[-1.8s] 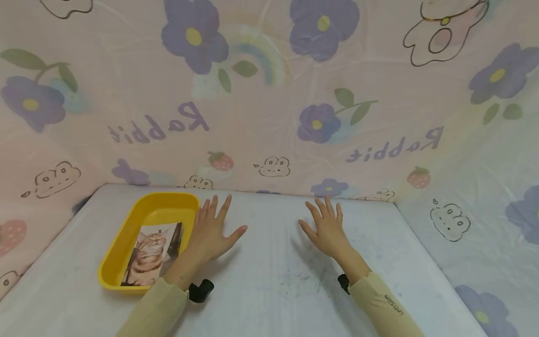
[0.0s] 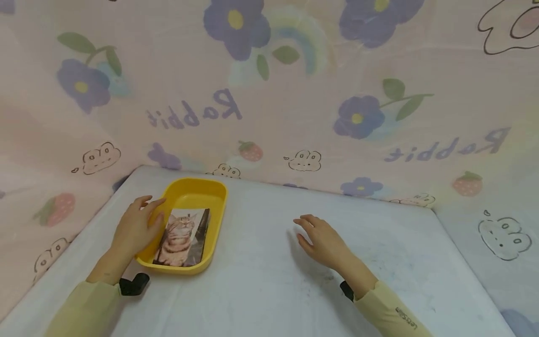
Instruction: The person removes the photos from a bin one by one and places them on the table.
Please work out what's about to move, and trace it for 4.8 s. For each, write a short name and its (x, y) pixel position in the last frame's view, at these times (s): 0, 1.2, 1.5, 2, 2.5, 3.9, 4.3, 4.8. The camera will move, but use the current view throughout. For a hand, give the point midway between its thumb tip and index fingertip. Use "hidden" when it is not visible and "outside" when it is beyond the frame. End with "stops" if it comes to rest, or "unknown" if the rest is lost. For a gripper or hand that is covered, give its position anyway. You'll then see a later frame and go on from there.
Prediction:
orange tabby cat photo: (182, 237) (182, 237) (182, 237) (182, 237) (181, 236) (185, 219) (206, 210) (232, 211)
right hand: (298, 229) (224, 204) (209, 200) (194, 203) (193, 207) (198, 196) (219, 190) (243, 189)

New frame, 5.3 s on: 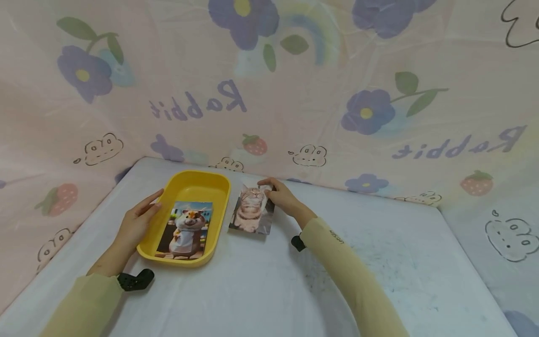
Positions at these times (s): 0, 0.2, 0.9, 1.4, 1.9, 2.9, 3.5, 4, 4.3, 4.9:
right hand: (263, 188) (263, 191) (259, 194) (269, 195) (264, 187) (201, 187) (189, 204) (190, 207) stops

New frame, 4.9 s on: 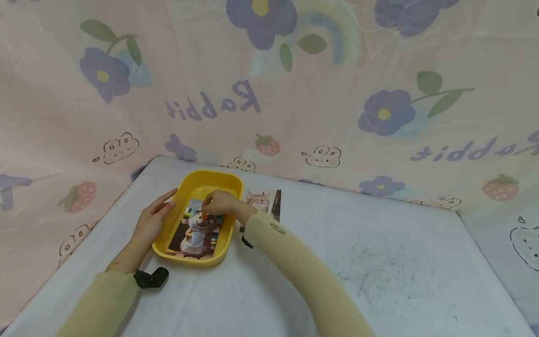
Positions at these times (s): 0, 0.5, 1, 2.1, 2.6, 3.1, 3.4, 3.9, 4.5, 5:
cartoon hamster photo: (196, 228) (196, 228) (196, 228) (196, 228) (196, 229) (196, 230) (199, 226) (216, 214) (263, 204) (287, 202)
right hand: (203, 211) (206, 212) (200, 212) (205, 209) (201, 213) (197, 211) (197, 203) (214, 191) (264, 183) (291, 184)

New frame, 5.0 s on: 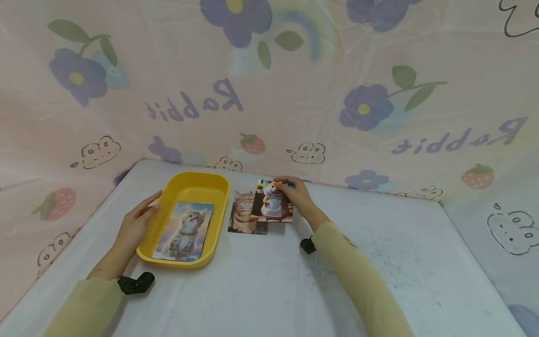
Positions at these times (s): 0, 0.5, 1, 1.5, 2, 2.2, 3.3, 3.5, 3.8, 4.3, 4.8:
cartoon hamster photo: (273, 200) (290, 207) (291, 212) stops
right hand: (278, 182) (293, 190) (297, 194) (309, 195) (288, 192) (271, 190) (206, 190) (200, 194) (193, 200) (189, 202) (190, 204)

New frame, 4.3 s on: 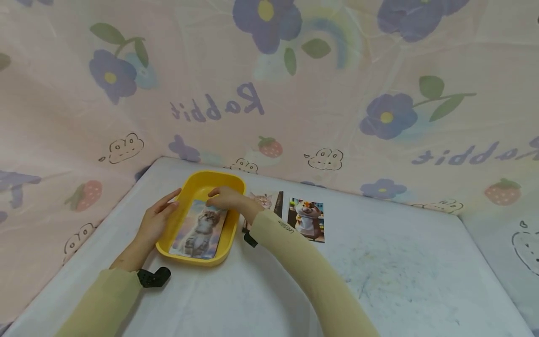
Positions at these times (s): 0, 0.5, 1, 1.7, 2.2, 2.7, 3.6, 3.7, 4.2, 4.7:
pastel gray kitten photo: (199, 229) (198, 230) (199, 230) (197, 225) (200, 222) (221, 218) (262, 238) (262, 243) (254, 261) (250, 268)
right hand: (207, 201) (207, 203) (208, 201) (204, 202) (212, 196) (234, 191) (271, 213) (270, 217) (264, 234) (262, 243)

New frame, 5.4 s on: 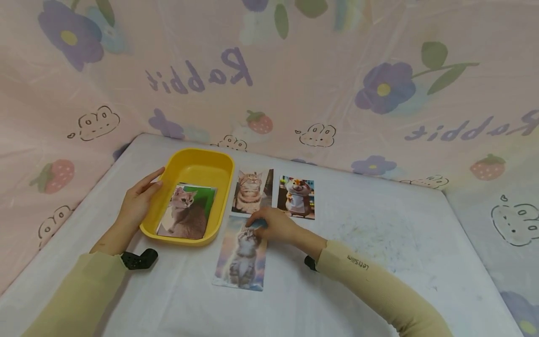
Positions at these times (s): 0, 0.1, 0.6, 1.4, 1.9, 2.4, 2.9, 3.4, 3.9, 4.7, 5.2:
cat photo with green background: (187, 211) (187, 211) (187, 211) (187, 211) (187, 211) (187, 211) (187, 211) (184, 213) (181, 205) (211, 204) (259, 216)
right hand: (252, 230) (253, 231) (260, 222) (244, 196) (211, 183) (197, 183) (196, 185) (194, 187) (192, 189) (227, 184) (268, 196)

